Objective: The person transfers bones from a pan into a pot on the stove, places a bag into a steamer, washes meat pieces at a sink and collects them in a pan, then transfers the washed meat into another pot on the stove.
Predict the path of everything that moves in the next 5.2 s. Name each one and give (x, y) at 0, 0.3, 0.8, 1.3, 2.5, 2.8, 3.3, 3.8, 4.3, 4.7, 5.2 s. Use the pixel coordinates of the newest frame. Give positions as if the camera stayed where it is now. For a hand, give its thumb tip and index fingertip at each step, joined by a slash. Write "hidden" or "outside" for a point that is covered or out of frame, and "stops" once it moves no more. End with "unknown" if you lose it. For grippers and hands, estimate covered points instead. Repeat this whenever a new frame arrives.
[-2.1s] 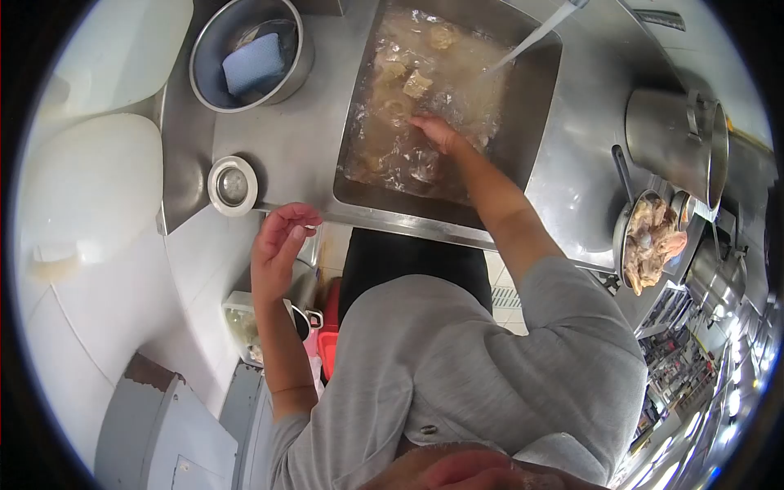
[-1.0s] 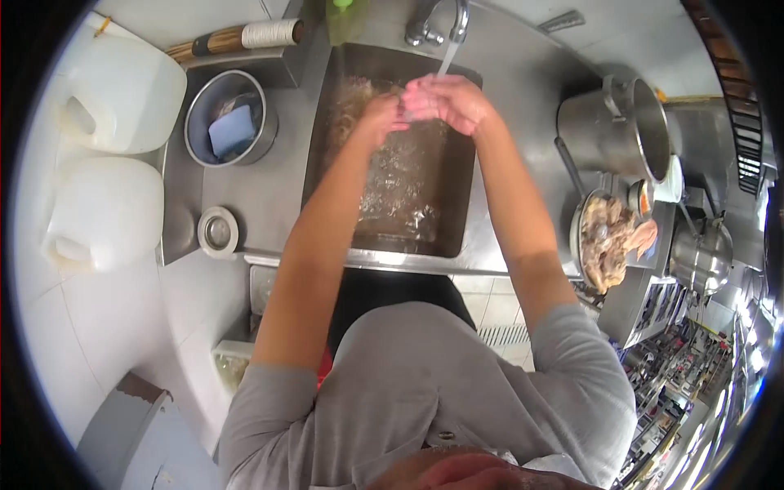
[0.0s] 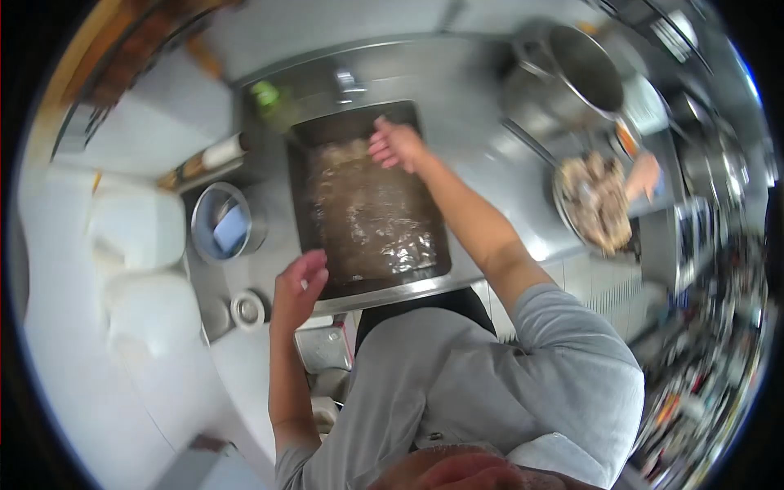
metal frying pan with black handle: (588, 205) (588, 205) (587, 202) (603, 212) (684, 269) (693, 273) (704, 274) (707, 244) (703, 229) stops
long meaty bone with white knuckle: hidden hidden (608, 201) (618, 209) (703, 270) (708, 272) (717, 272) (718, 244) (718, 231) (718, 233) (721, 225)
large meaty bone with knobby ends: hidden hidden hidden hidden (713, 283) (719, 285) (726, 283) (728, 252) (726, 233) stops
meaty bone with slim cut shaft: hidden hidden (609, 241) (622, 232) (688, 282) (696, 288) (707, 283) (710, 250) (706, 230) stops
meaty shank bone: hidden hidden hidden hidden (680, 272) (691, 278) (705, 280) (707, 255) (707, 241) stops
left hand: (323, 272)/(321, 255) (503, 170)/(516, 140) (533, 203)/(525, 200) (568, 275)/(565, 270) (677, 318)/(675, 313) (691, 313)/(690, 309) (705, 307)/(704, 304) (711, 284)/(709, 282) (713, 270)/(712, 268) (715, 267)/(712, 267) (703, 294)/(700, 293)
right hand: (379, 119)/(373, 144) (514, 272)/(510, 275) (505, 413)/(497, 414) (556, 350)/(548, 350) (689, 304)/(684, 306) (696, 303)/(691, 304) (710, 298)/(706, 299) (713, 270)/(711, 271) (714, 249)/(712, 251) (721, 248)/(723, 237) (730, 231)/(729, 225)

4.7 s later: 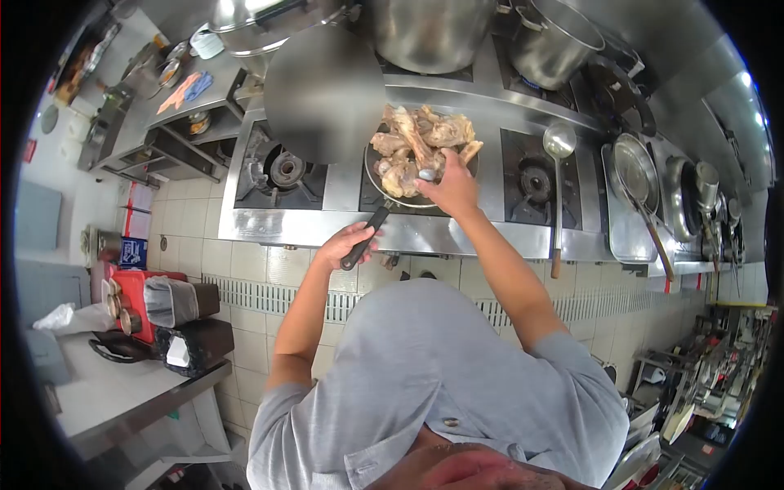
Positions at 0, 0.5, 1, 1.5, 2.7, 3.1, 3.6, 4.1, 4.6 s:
long meaty bone with white knuckle: (413, 140) (416, 116) outside outside hidden hidden hidden hidden hidden
thick meaty leg bone: hidden (400, 143) (400, 143) (400, 143) (400, 143) (410, 133) (423, 119) (465, 25) outside
left hand: (373, 230)/(377, 234) (298, 283)/(306, 282) (296, 311)/(307, 307) (297, 327)/(308, 322) (281, 279)/(288, 269) (285, 304)/(289, 294) (283, 308)/(289, 297) (287, 293)/(291, 282) (287, 305)/(293, 294)
right hand: (422, 180)/(447, 153) (436, 113)/(444, 103) outside outside (431, 144)/(427, 114) (390, 156)/(378, 142) (397, 145)/(382, 135) outside outside

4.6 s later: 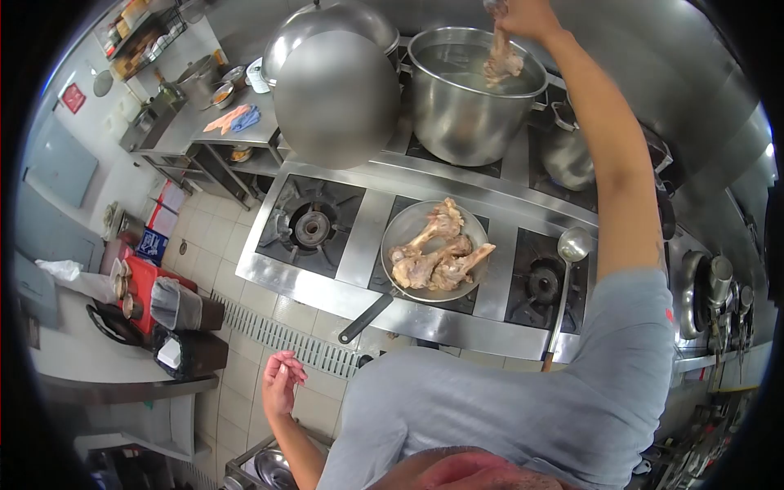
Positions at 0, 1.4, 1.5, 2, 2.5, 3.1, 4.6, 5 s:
large meaty bone with knobby ends: (439, 225) (444, 216) (445, 214) (429, 197) (422, 245) (505, 41) hidden hidden
meaty shank bone: (419, 267) (419, 267) (419, 267) (419, 267) (419, 267) (419, 267) (420, 262) (439, 235)
left hand: (282, 364)/(290, 354) (274, 373)/(283, 358) (270, 379)/(278, 365) (342, 319)/(334, 290) (376, 271)/(392, 253) (367, 305)/(372, 282) (298, 363)/(302, 343) (290, 371)/(294, 351)
right hand: (498, 7)/outside (424, 243)/(419, 242) (421, 242)/(418, 240) (413, 210)/(417, 194) (433, 265)/(446, 198) (530, 35)/(545, 13) (451, 251)/(445, 243) (473, 231)/(470, 216)

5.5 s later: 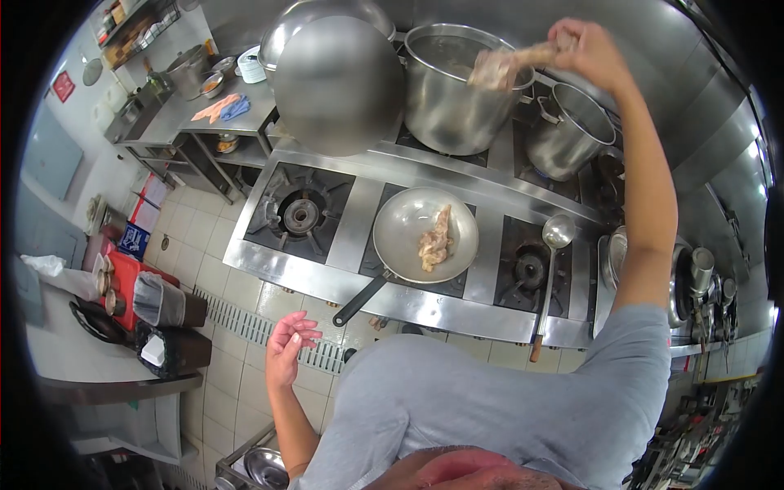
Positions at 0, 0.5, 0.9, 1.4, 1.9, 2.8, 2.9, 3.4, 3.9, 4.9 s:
metal frying pan with black handle: (425, 235) (425, 235) (425, 235) (425, 235) (425, 235) (424, 234) (423, 233) (415, 239) (255, 225) (106, 148)
meaty bone with slim cut shaft: (435, 240) (435, 240) (435, 240) (432, 247) (433, 232) (471, 54) (461, 53) hidden hidden hidden
left hand: (298, 333)/(303, 314) (295, 341)/(297, 323) (290, 339)/(292, 320) (294, 332)/(298, 312) (320, 312)/(313, 294) (375, 303)/(380, 305) (376, 304)/(381, 305) (350, 309)/(347, 309) (192, 311)/(194, 315) (95, 174)/(95, 178)
right hand: (558, 60)/(557, 42) (520, 53)/(518, 44) (502, 58)/(505, 48) (434, 217)/(444, 215) (445, 216)/(461, 207) (476, 33)/(478, 30) (466, 33)/(468, 31) outside (214, 195)/(217, 183) (141, 169)/(144, 163)

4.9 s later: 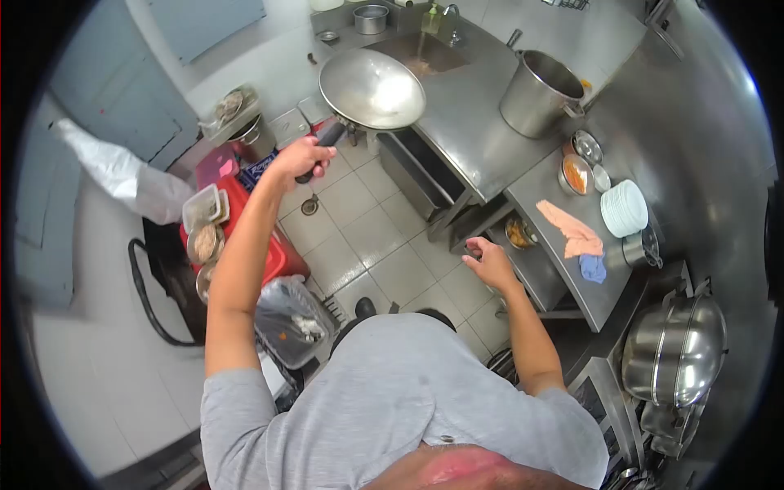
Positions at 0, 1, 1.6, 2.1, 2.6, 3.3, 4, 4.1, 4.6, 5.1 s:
metal frying pan with black handle: (372, 88) (464, 75) stops
pale bone chunk: hidden hidden hidden hidden (386, 96) (419, 60) (450, 54) (445, 56) (439, 54) (442, 45)
small hollow bone piece: hidden hidden hidden hidden hidden (411, 47) (437, 42) (435, 44) (425, 41) (415, 41)
left hand: (334, 149)/(328, 155) (423, 90)/(420, 95) (356, 48)/(363, 50) (343, 40)/(350, 43) (390, 54)/(390, 62) (414, 33)/(421, 42) (445, 28)/(447, 42) (439, 27)/(444, 42) (430, 32)/(435, 41) (419, 36)/(423, 39)
right hand: (466, 256)/(471, 241) (428, 63)/(438, 60) (400, 80)/(414, 75) (381, 88)/(391, 90) (392, 66)/(390, 71) (456, 35)/(459, 36) (448, 30)/(448, 35) (445, 32)/(448, 37) (432, 24)/(434, 31) (449, 24)/(438, 24)

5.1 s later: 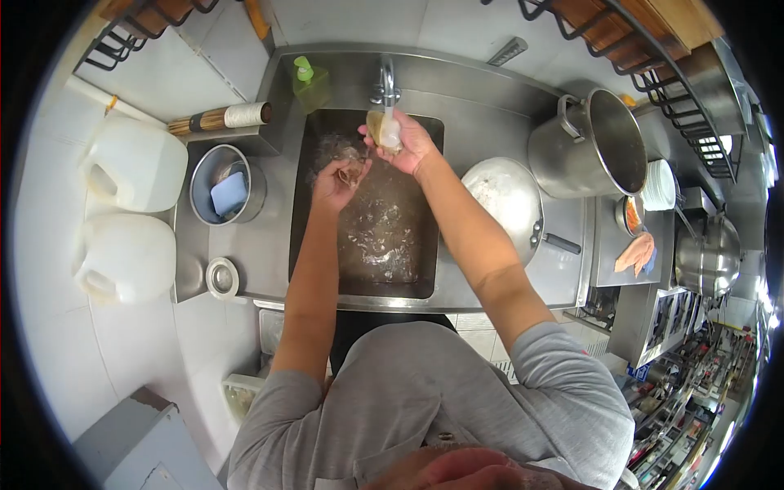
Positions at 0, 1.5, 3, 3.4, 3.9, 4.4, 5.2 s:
pale bone chunk: (383, 130) (496, 207) (497, 224) (497, 224) (497, 224) (497, 224) hidden
small hollow bone piece: (347, 171) (400, 145) (385, 133) (490, 172) hidden hidden hidden
left hand: (344, 158)/(352, 152) (400, 124)/(400, 126) (372, 123)/(386, 122) (396, 127)/(399, 136) (449, 145)/(448, 147) (593, 383)/(601, 378) (642, 400)/(643, 397)
right hand: (393, 107)/(369, 117) (496, 191)/(508, 170) (371, 139)/(383, 125) (468, 158)/(478, 149) (559, 326)/(556, 329) (522, 439)/(527, 437) (557, 460)/(554, 461)

